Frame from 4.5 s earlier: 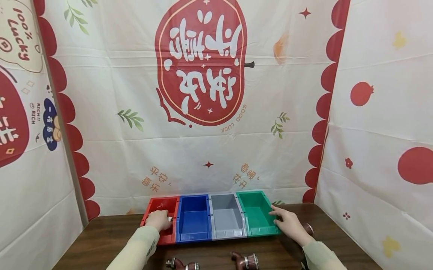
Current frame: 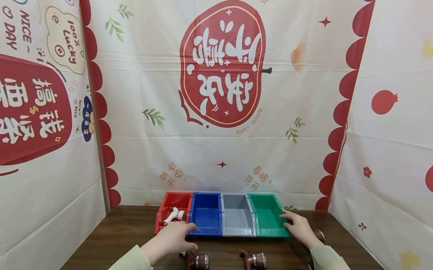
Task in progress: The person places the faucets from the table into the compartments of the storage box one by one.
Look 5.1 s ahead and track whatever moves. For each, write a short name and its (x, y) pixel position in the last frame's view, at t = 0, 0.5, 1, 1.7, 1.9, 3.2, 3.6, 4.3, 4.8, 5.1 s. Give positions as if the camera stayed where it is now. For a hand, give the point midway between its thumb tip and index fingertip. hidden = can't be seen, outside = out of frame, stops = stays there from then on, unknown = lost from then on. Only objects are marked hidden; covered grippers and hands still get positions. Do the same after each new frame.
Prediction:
left hand: (205, 241) (204, 263) (206, 267) (207, 267) (206, 267) (204, 268) stops

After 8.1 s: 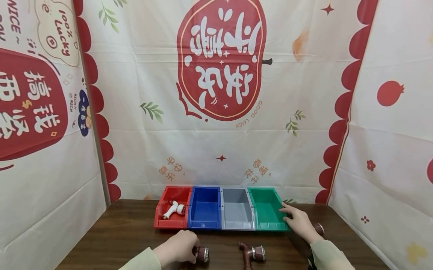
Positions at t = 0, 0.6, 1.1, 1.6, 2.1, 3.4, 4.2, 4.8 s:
brown faucet with silver-trimmed knob: (199, 254) (200, 253) (200, 252) (201, 251) (202, 248) (203, 246) (204, 243) (204, 241)
left hand: (203, 258) (204, 257) (204, 257) (206, 255) (207, 253) (208, 251) (210, 249) (209, 246)

